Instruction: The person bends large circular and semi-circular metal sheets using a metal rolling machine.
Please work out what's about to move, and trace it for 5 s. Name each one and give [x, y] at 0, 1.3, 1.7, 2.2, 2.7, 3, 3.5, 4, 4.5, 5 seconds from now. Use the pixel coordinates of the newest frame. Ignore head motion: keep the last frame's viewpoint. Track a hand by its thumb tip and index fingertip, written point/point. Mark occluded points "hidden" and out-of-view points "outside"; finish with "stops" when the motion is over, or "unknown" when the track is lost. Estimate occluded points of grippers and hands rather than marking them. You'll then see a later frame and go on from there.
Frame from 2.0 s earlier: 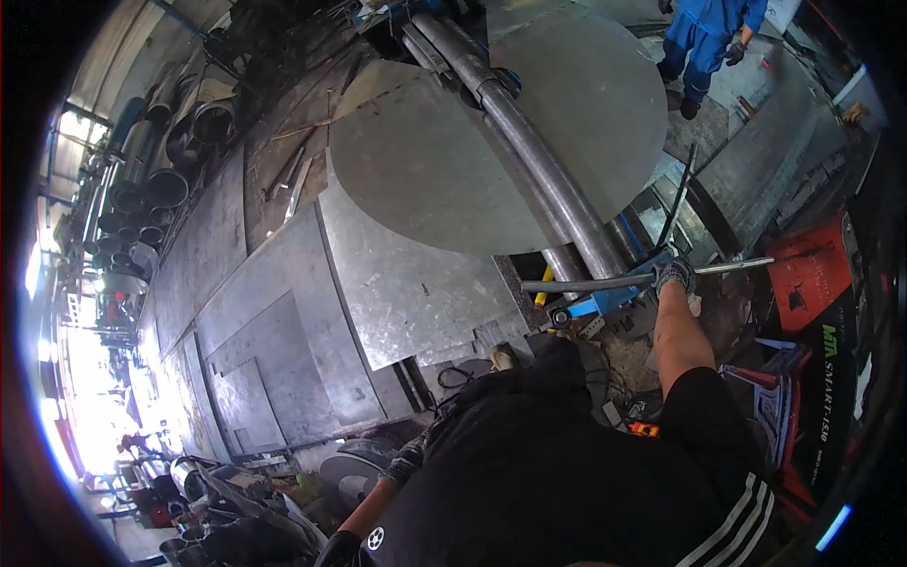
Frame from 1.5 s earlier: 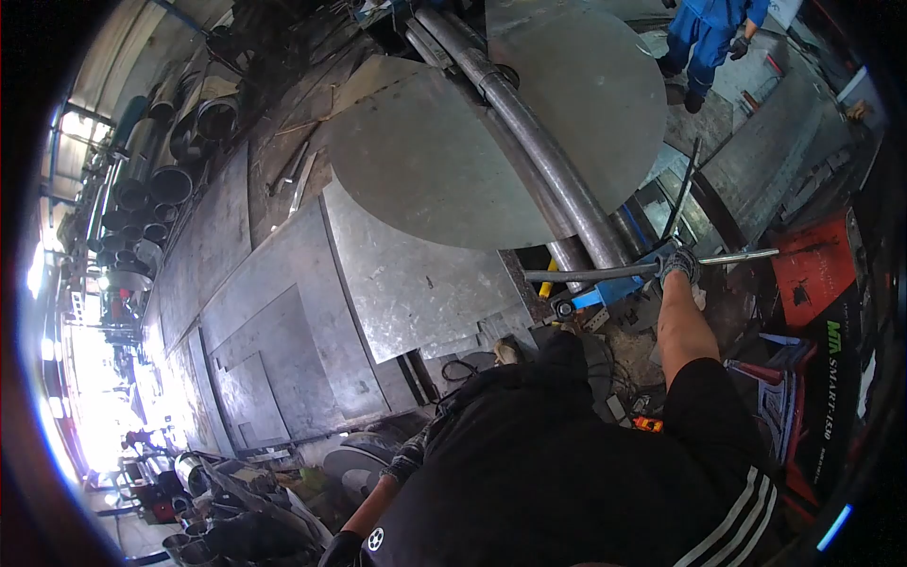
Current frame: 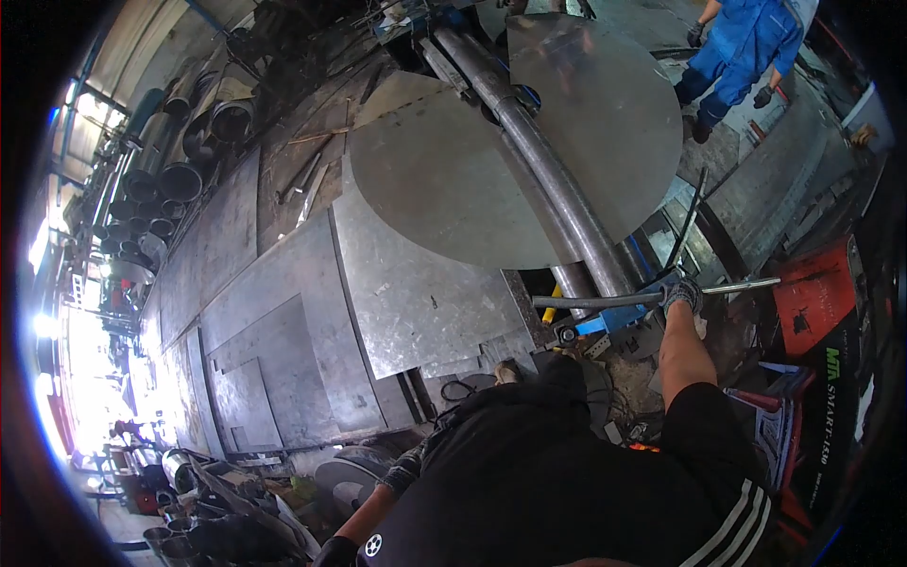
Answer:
long metal lever bar: [655, 296] [652, 298] [655, 298] [615, 303] [606, 304] [621, 307] [611, 321] [609, 321] [593, 328] [585, 335]
right hand: [660, 287]/[675, 290] [670, 282]/[680, 280] [682, 272]/[679, 290] [679, 271]/[677, 287] [684, 273]/[683, 292] [681, 275]/[694, 290] [604, 319]/[601, 318] [531, 337]/[528, 340] [518, 347]/[517, 351] [499, 354]/[501, 367]

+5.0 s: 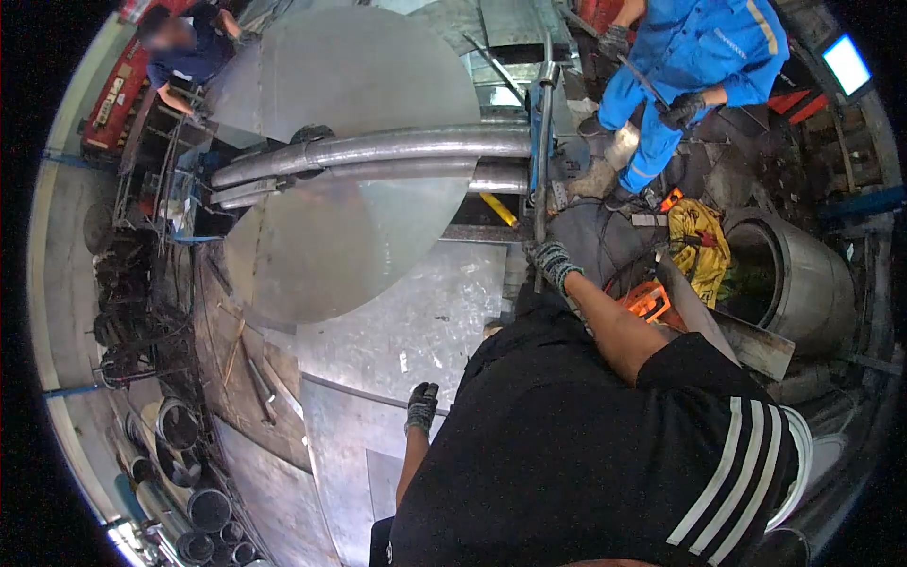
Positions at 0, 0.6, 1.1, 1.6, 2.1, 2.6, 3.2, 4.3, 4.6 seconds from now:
long metal lever bar: [543, 156] [549, 169] [544, 168] [535, 179] [527, 186] [530, 186] [527, 191] [524, 186] [517, 189]
right hand: [522, 241]/[535, 249] [522, 246]/[518, 256] [511, 243]/[507, 253] [502, 238]/[499, 250] [496, 236]/[495, 249] [503, 238]/[498, 253] [503, 241]/[500, 254] [506, 242]/[507, 255] [509, 241]/[508, 253]

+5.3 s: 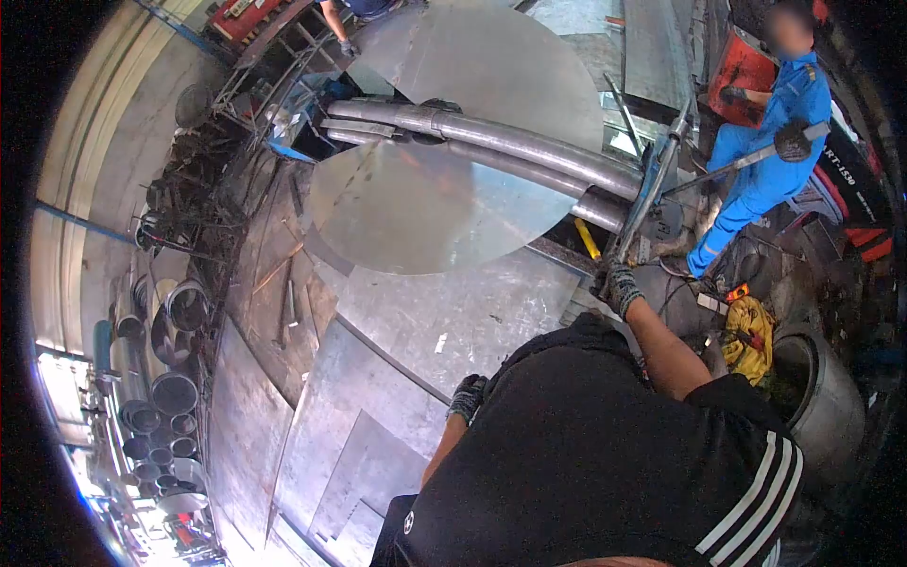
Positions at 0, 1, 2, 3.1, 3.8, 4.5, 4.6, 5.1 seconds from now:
long metal lever bar: [653, 184] [651, 183] [652, 172] [610, 168] [610, 168] hidden hidden hidden
large circular metal sheet: [461, 170] [461, 170] [461, 170] [461, 170] [461, 170] [396, 159] [394, 161] [390, 167]
left hand: [489, 385]/[481, 380] [484, 389]/[480, 387] [407, 360]/[407, 364] [285, 302]/[288, 304] [258, 222]/[261, 220] [311, 168]/[316, 165] [319, 159]/[322, 156] [338, 158]/[341, 157]
right hand: [605, 255]/[603, 265] [607, 249]/[602, 259] [606, 278]/[614, 275] [397, 264]/[401, 272] [361, 253]/[359, 266] [323, 249]/[328, 249] [315, 251]/[324, 251] [339, 251]/[346, 250]

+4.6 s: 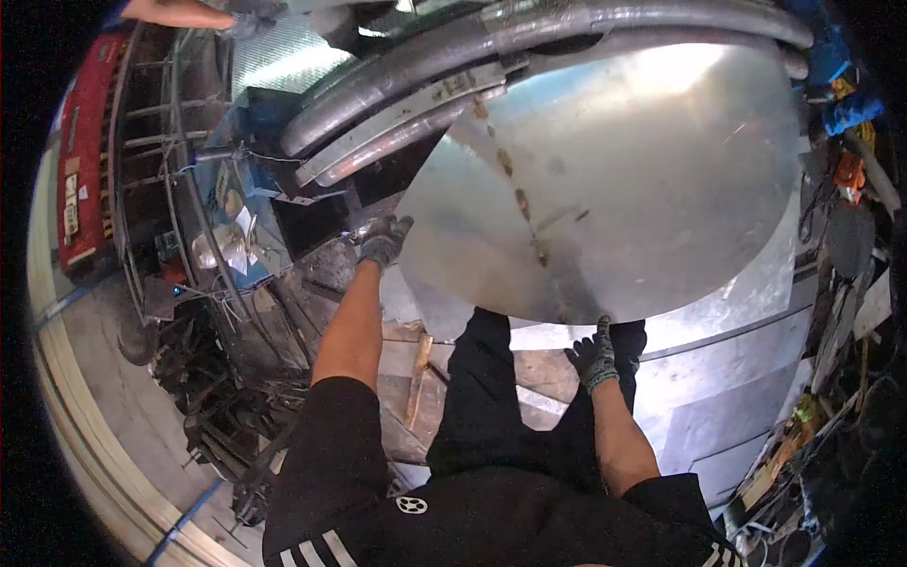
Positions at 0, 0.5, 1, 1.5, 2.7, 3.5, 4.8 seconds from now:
large circular metal sheet: [588, 113] [561, 129] [571, 136] [569, 134] [587, 141] [591, 143] [609, 138]
left hand: [410, 228]/[397, 218] [412, 194]/[406, 190] [397, 201]/[399, 187] [395, 203]/[393, 194] [408, 209]/[404, 206] [421, 223]/[414, 213] [428, 224]/[415, 227]
right hand: [573, 358]/[576, 342] [622, 322]/[611, 309] [719, 272]/[705, 269] [715, 263]/[710, 262] [746, 246]/[753, 236] [755, 237]/[761, 225] [767, 215]/[771, 201]

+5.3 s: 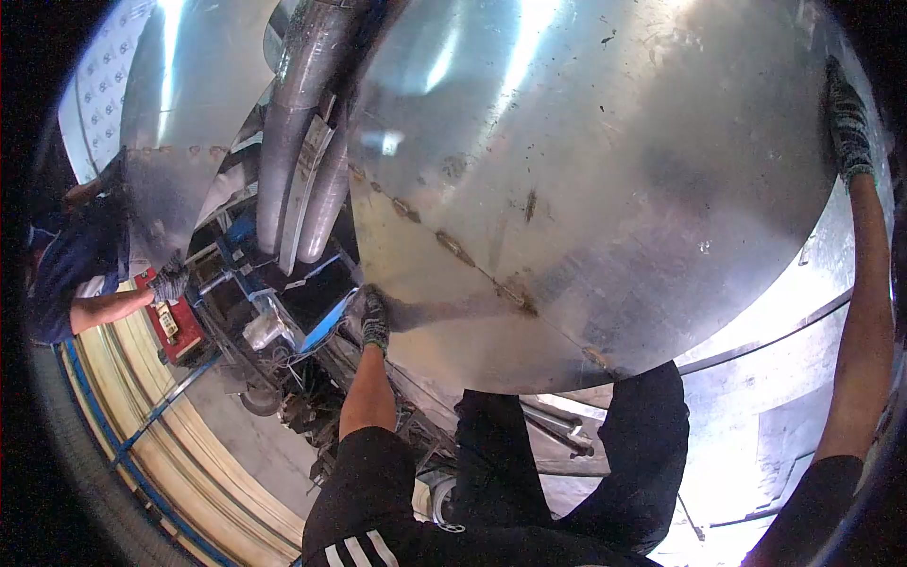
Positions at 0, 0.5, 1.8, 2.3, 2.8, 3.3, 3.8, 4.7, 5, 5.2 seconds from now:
large circular metal sheet: [453, 113] [448, 113] [490, 39] [444, 46] [431, 52] [431, 63] [435, 54] [424, 48] [422, 44] [431, 37]
left hand: [370, 291]/[372, 294] [379, 290]/[386, 296] [401, 292]/[407, 283] [399, 307]/[416, 306] [395, 310]/[404, 325] [393, 315]/[401, 334] [398, 319]/[412, 319] [403, 319]/[421, 321] stops
right hand: [836, 90]/[832, 61] [824, 101]/[817, 54] [703, 340]/[682, 312] [692, 312]/[683, 298] [738, 270]/[756, 251] [749, 255]/[751, 252] [778, 244]/[759, 245] [805, 208]/[787, 212] [800, 205]/[798, 199] [788, 216]/[799, 188]

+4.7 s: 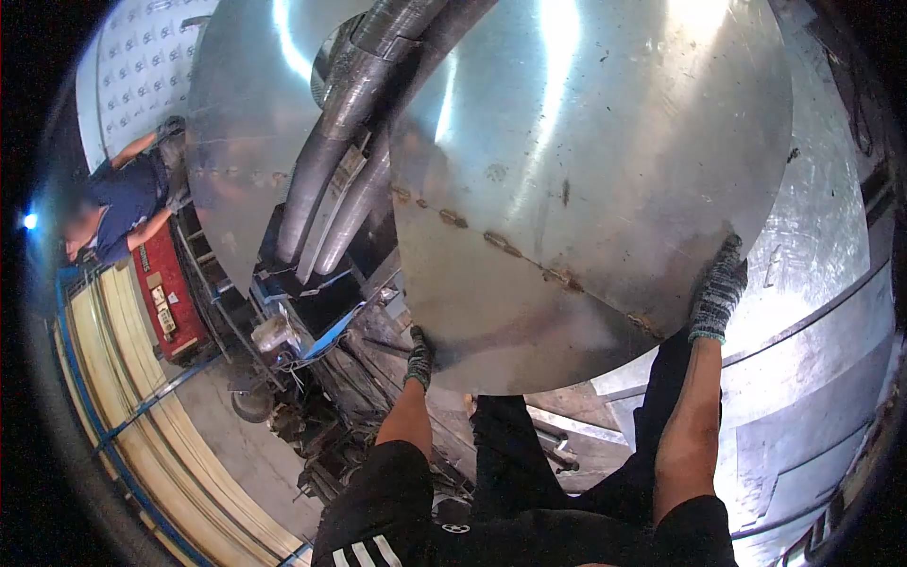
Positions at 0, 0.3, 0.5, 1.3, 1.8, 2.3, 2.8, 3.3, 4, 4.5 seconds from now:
large circular metal sheet: [453, 106] [452, 103] [458, 96] [457, 92] [468, 95] [485, 89] [511, 74] [550, 38] [512, 53] [468, 52]
left hand: [414, 326]/[428, 330] [415, 328]/[435, 332] [420, 328]/[433, 333] [433, 326]/[452, 331] [438, 329]/[459, 334] [445, 330]/[468, 332] unknown
right hand: [735, 236]/[727, 241] [735, 234]/[739, 229] [729, 244]/[743, 221] [752, 198]/[750, 201] [741, 205]/[754, 178] [756, 178]/[763, 154] [759, 130]/[767, 134] [767, 123]/[767, 113] [761, 114]/[766, 97] [664, 298]/[669, 275]

